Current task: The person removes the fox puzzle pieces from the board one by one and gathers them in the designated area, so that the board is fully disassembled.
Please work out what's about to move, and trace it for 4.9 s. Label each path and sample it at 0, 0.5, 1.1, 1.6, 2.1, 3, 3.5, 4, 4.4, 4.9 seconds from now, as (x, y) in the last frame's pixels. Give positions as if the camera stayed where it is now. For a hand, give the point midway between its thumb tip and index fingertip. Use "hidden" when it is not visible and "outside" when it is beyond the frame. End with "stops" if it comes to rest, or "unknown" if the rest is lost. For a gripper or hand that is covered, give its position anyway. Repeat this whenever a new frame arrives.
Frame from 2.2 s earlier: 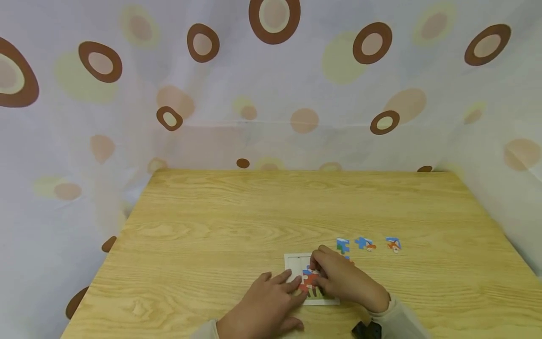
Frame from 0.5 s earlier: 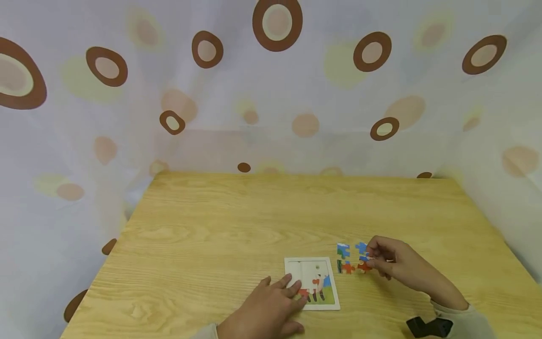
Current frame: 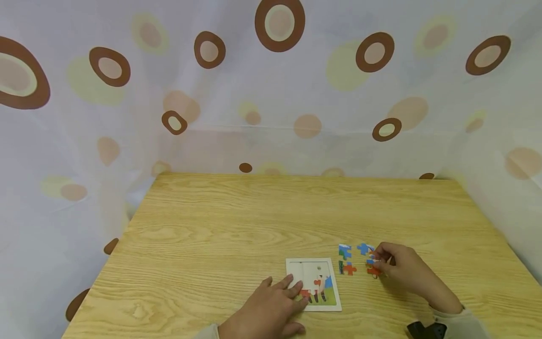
white and blue puzzle piece (fox chest): (324, 282) (324, 282) (324, 282) (324, 282) (324, 282) (324, 282) (326, 282) (332, 276) (363, 267) (389, 265)
right hand: (374, 259) (374, 263) (373, 263) (363, 263) (337, 275) (331, 277) (332, 276) (340, 269) (368, 261) (393, 259)

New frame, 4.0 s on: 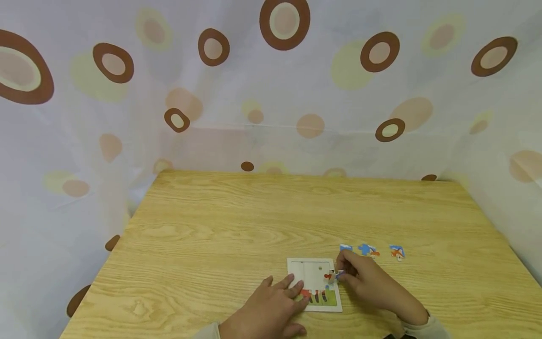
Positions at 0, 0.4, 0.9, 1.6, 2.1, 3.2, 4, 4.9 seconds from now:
white and blue puzzle piece (fox chest): (334, 277) (365, 268) (391, 266) (395, 274) stops
left hand: (314, 311) (313, 312) (313, 312) (312, 311) (312, 311) (299, 284) (292, 283) (297, 284)
right hand: (342, 270) (370, 262) (395, 260) (399, 270) (396, 260) (306, 273) (301, 290) (308, 282)

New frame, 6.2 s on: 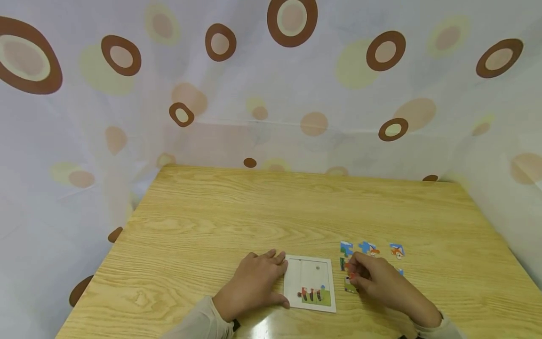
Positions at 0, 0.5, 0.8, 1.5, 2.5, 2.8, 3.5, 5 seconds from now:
puzzle piece with dark fox legs: (308, 295) (308, 295) (308, 295) (308, 295) (306, 295) (306, 294) (305, 295) (359, 282)
right hand: (351, 273) (349, 277) (349, 279) (322, 273) (309, 289) (310, 290) (309, 295) (359, 278)

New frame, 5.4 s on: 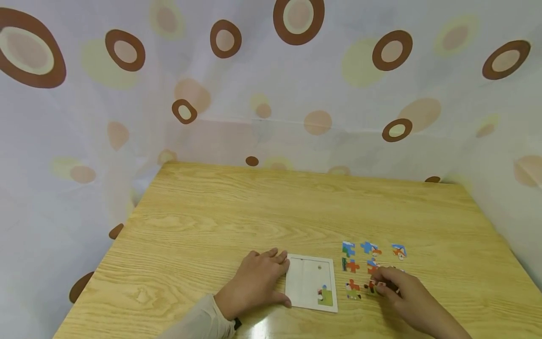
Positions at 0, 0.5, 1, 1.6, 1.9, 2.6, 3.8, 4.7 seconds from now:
green grass corner puzzle piece: (325, 297) (325, 297) (325, 297) (325, 297) (325, 297) (325, 297) (327, 296) (394, 292)
right hand: (374, 281) (378, 286) (376, 287) (370, 280) (354, 274) (330, 288) (330, 283) (395, 279)

